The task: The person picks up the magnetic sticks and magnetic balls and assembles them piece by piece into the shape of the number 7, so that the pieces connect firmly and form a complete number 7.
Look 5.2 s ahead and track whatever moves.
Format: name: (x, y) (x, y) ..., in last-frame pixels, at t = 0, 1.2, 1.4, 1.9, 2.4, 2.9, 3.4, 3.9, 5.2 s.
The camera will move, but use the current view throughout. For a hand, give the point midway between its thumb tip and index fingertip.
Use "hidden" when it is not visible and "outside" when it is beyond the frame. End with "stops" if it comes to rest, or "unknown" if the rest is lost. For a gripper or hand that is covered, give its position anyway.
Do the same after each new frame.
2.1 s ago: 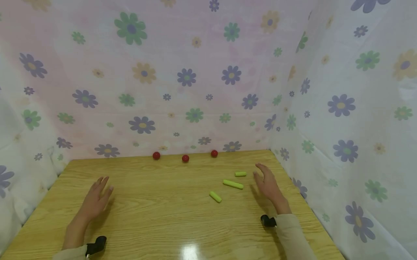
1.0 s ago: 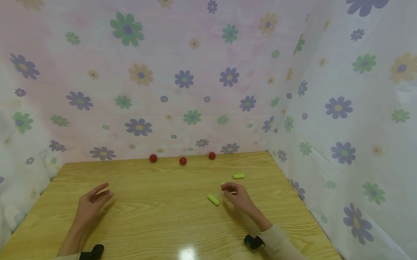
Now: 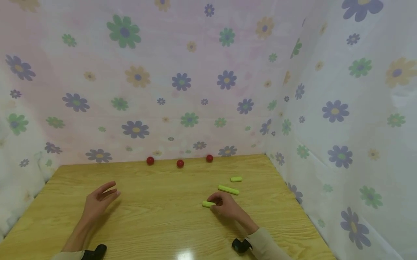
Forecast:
medium yellow-green magnetic stick: (209, 204) (205, 201) (205, 200) (199, 198) (195, 197) (194, 197) (193, 197) (195, 195) (193, 191)
red magnetic ball: (150, 160) (150, 160) (150, 160) (150, 160) (150, 160) (150, 162) (149, 170) (150, 175) (165, 187)
left hand: (120, 188) (138, 174) (141, 171) (144, 161) (151, 158) (155, 163) (155, 171) (155, 174) (168, 184)
right hand: (212, 205) (209, 204) (208, 203) (202, 200) (198, 199) (197, 199) (197, 199) (199, 196) (199, 191)

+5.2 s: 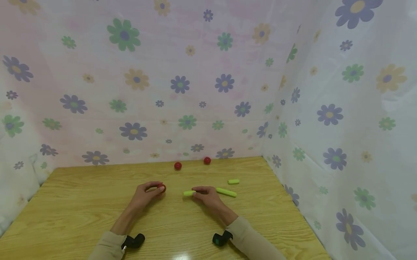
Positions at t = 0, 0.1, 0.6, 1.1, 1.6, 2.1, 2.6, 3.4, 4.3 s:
medium yellow-green magnetic stick: (190, 193) (189, 193) (187, 191) (185, 192) (184, 190) (183, 190) (181, 188) (179, 187) (177, 188)
right hand: (196, 192) (196, 192) (193, 192) (191, 192) (190, 190) (189, 190) (187, 189) stops

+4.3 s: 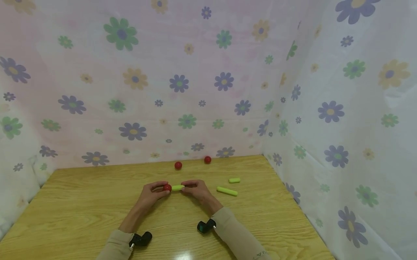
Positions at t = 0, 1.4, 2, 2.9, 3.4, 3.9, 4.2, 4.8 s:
right hand: (185, 187) (186, 188) (188, 189) (193, 191) (195, 191) (202, 181) (205, 176) (209, 168)

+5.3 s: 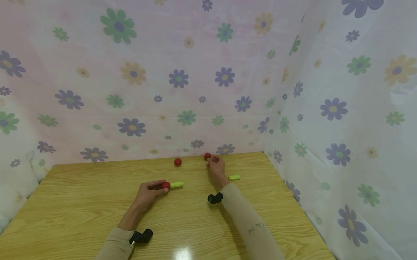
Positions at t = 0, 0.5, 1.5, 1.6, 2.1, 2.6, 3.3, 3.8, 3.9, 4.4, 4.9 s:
red magnetic ball: (207, 156) (207, 156) (208, 156) (208, 157) (208, 158) (208, 158) (210, 157) (206, 161) (204, 165) (199, 174) (196, 180)
right hand: (213, 158) (214, 154) (212, 155) (212, 155) (212, 156) (211, 157) (213, 155) (210, 160) (208, 162) (203, 172) (200, 178)

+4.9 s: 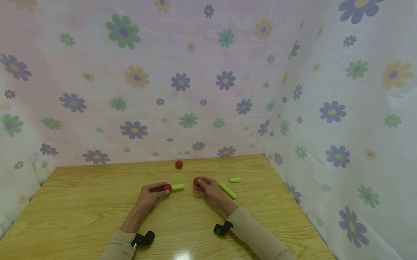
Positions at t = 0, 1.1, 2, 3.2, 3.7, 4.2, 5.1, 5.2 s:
red magnetic ball: (197, 182) (193, 184) (189, 185) stops
right hand: (201, 180) (197, 182) (192, 184) (194, 185) (197, 185) (199, 186) (216, 182) (220, 180)

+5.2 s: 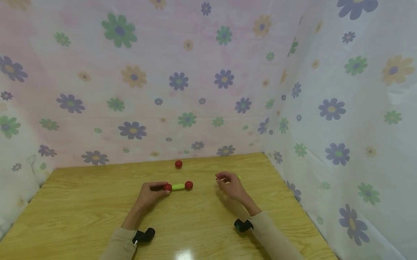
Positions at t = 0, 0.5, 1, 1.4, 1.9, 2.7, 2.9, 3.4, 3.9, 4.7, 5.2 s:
long yellow-green magnetic stick: (227, 190) (227, 190) (225, 191) (217, 196) (212, 198) (201, 200) (199, 201) (193, 202) (192, 201) stops
right hand: (220, 179) (231, 187) (229, 193) (220, 198) (216, 199) (205, 202) (202, 203) (197, 203) (195, 203) stops

